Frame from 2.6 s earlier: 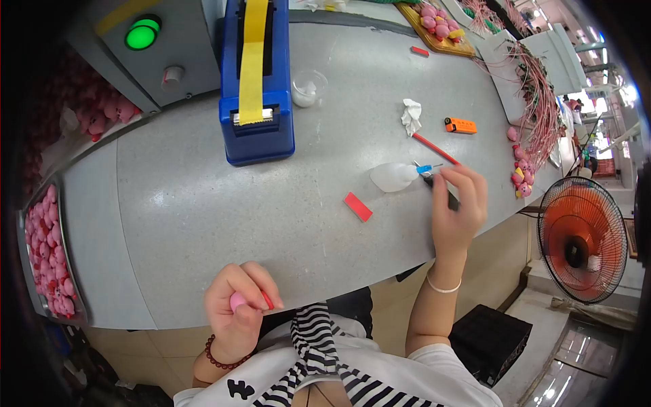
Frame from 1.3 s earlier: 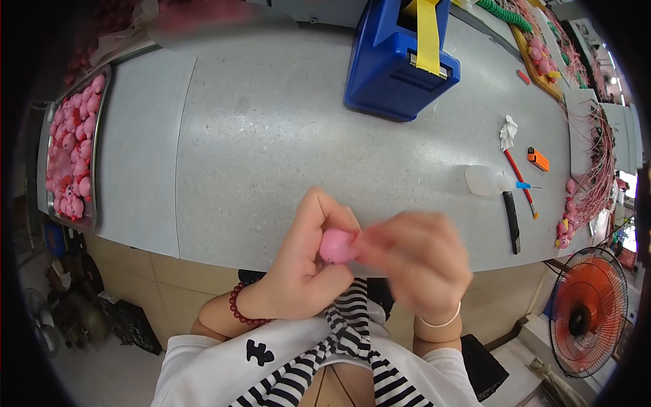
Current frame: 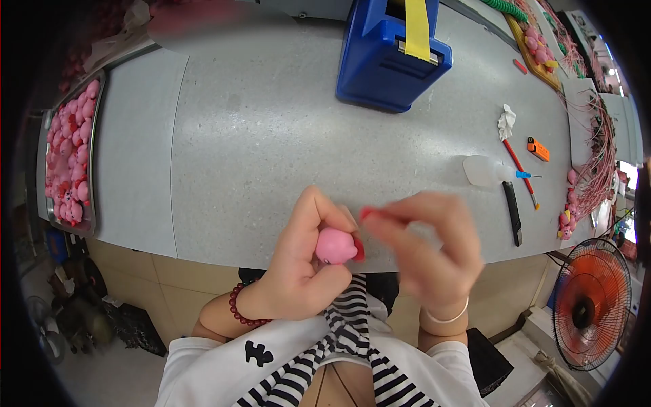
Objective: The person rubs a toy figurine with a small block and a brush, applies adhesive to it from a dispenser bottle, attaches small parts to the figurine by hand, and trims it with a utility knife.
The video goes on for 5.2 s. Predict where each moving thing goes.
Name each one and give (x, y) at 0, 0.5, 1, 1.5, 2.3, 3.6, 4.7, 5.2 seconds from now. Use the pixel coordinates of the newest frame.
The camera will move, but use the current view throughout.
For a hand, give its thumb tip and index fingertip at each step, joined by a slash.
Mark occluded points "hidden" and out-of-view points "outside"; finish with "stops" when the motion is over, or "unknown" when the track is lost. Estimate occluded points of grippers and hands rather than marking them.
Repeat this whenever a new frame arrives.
red sanding block: (367, 214) (364, 219) (382, 206) (383, 216) (352, 261) (358, 257) (361, 260) (343, 263)
left hand: (335, 263)/(343, 233) (336, 262)/(344, 231) (334, 260)/(342, 230) (334, 260)/(341, 229) (337, 264)/(342, 233) (350, 262)/(341, 238) (351, 265)/(347, 237) (357, 271)/(359, 244)
right hand: (396, 261)/(387, 225) (380, 277)/(370, 242) (397, 246)/(395, 206) (401, 259)/(401, 215) (371, 283)/(360, 259) (375, 289)/(362, 257) (379, 284)/(366, 253) (371, 288)/(359, 258)

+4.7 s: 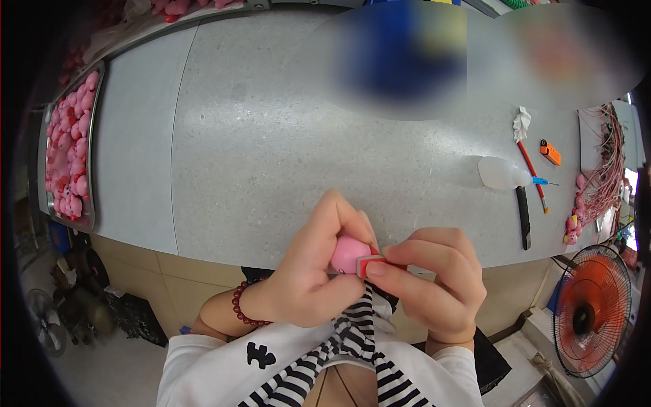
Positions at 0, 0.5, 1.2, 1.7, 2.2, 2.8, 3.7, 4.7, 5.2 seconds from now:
pink toy figurine with red feet: (351, 254) (358, 252) (363, 259) (358, 262) (364, 259) (373, 263) (353, 251) stops
red sanding block: (373, 266) (354, 271) (398, 272) (356, 278) (365, 275) (363, 275) (443, 208) stops
red-handled brush: (534, 175) (534, 175) (534, 175) (534, 175) (534, 175) (534, 175) (534, 175) (467, 298) (461, 301)
left hand: (362, 269)/(359, 240) (367, 275)/(371, 248) (359, 276)/(372, 248) (378, 277)/(370, 250) (387, 270)/(372, 244) (402, 279)/(377, 247) (354, 265)/(364, 230) stops
right hand: (390, 289)/(380, 260) (382, 294)/(373, 265) (398, 287)/(407, 269) (389, 295)/(392, 275) (402, 313)/(416, 294) (397, 305)/(406, 284) (552, 211)/(557, 200) (481, 306)/(448, 285) (472, 315)/(443, 295)

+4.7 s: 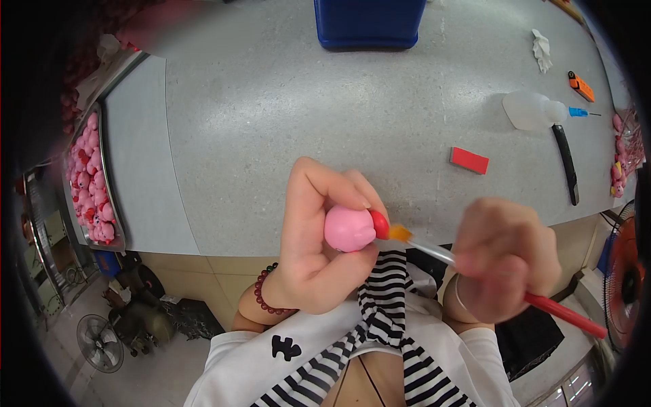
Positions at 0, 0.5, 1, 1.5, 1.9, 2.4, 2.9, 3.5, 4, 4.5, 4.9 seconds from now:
pink toy figurine with red feet: (352, 228) (353, 227) (349, 229) (354, 226) (344, 225) (336, 220) (68, 208) hidden hidden hidden hidden
pink toy figurine with red feet: hidden hidden hidden hidden hidden hidden hidden hidden hidden (66, 64) (149, 190)
red-handled brush: (498, 283) (487, 290) (498, 287) (505, 296) (510, 290) (532, 264) (558, 230) (552, 231) (556, 240) (594, 164) (580, 143)
left hand: (358, 243)/(356, 199) (359, 244)/(357, 203) (358, 246)/(352, 204) (368, 244)/(357, 201) (358, 248)/(349, 197) (333, 261)/(347, 194) (75, 204)/(59, 197) (92, 44)/(78, 47) (97, 67)/(97, 52) unknown
right hand: (511, 302)/(475, 263) (495, 318)/(465, 279) (508, 269)/(472, 260) (461, 284)/(461, 282) (448, 281)/(461, 271) (569, 228)/(522, 253) (583, 213)/(555, 225) (577, 218)/(553, 223) (584, 224)/(561, 227) (609, 189)/(610, 190) unknown

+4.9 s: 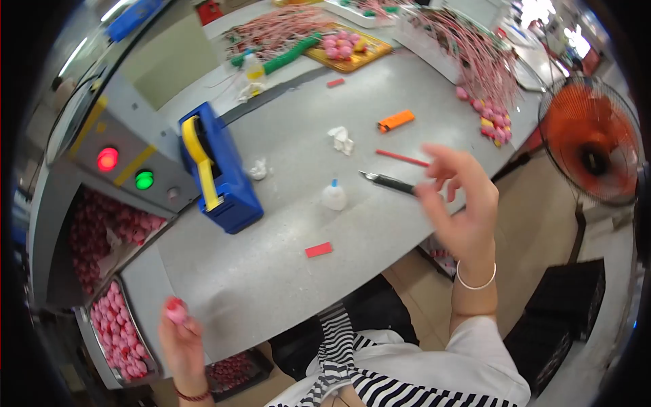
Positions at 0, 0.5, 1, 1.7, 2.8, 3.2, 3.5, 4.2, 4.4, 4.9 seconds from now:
pink toy figurine with red feet: (177, 311) (270, 307) (255, 288) (266, 294) (281, 299) (283, 301) (284, 304) (274, 299) (268, 300) (266, 294)
glue bottle with blue nozzle: (335, 196) (335, 196) (335, 196) (335, 196) (335, 196) (335, 196) (335, 196) (335, 196) (338, 193) (334, 245)
left hand: (161, 315)/(171, 300) (257, 317)/(262, 288) (261, 301)/(249, 271) (274, 313)/(258, 283) (287, 293)/(274, 292) (287, 301)/(277, 299) (289, 301)/(280, 301) (285, 314)/(265, 290) (273, 314)/(267, 296) (268, 304)/(266, 291)
right hand: (426, 185)/(429, 150) (272, 356)/(272, 334) (339, 320)/(323, 307) (278, 302)/(266, 281) (289, 313)/(273, 298) (290, 315)/(276, 301) (291, 318)/(277, 303) (322, 199)/(350, 157) (322, 203)/(331, 173) (337, 247)/(309, 225)

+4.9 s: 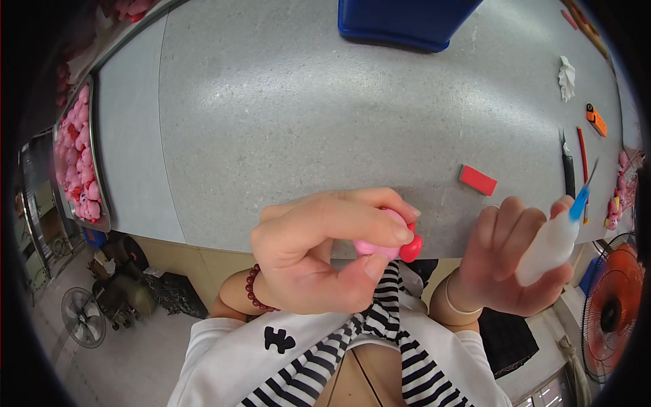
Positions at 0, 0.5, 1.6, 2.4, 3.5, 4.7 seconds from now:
pink toy figurine with red feet: (386, 237) (396, 228) (397, 231) hidden (385, 236) (382, 247)
glue bottle with blue nozzle: (549, 247) (516, 276) (511, 272) (512, 271) (574, 160) (563, 149)
left hand: (384, 268)/(389, 228) (399, 260)/(401, 218) (406, 267)/(404, 215) unknown
right hand: (567, 277)/(554, 187) (545, 324)/(520, 247) (537, 324)/(507, 245) (539, 316)/(508, 248) (573, 164)/(589, 153) (380, 304)/(370, 187)

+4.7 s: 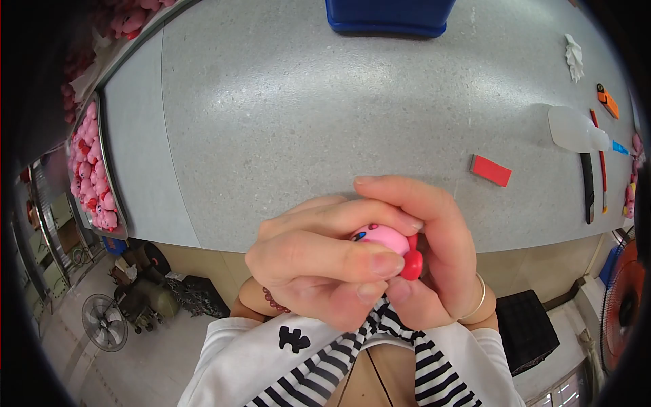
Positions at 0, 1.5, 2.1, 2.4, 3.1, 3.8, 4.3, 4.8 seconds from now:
pink toy figurine with red feet: (386, 247) (402, 281) (390, 285) (389, 275) (382, 272) (397, 292) (398, 275) (397, 276)
left hand: (387, 265)/(386, 249) (405, 295)/(375, 280) (398, 326)/(412, 253) (395, 309)/(414, 250) (388, 312)/(406, 249) (384, 336)/(417, 261) (396, 333)/(420, 246) (399, 326)/(416, 252)
right hand: (385, 306)/(373, 184) (379, 329)/(395, 215) (388, 308)/(396, 265) (380, 340)/(396, 256) (374, 318)/(400, 249) (363, 326)/(396, 279) (380, 318)/(416, 260) (389, 294)/(418, 279)

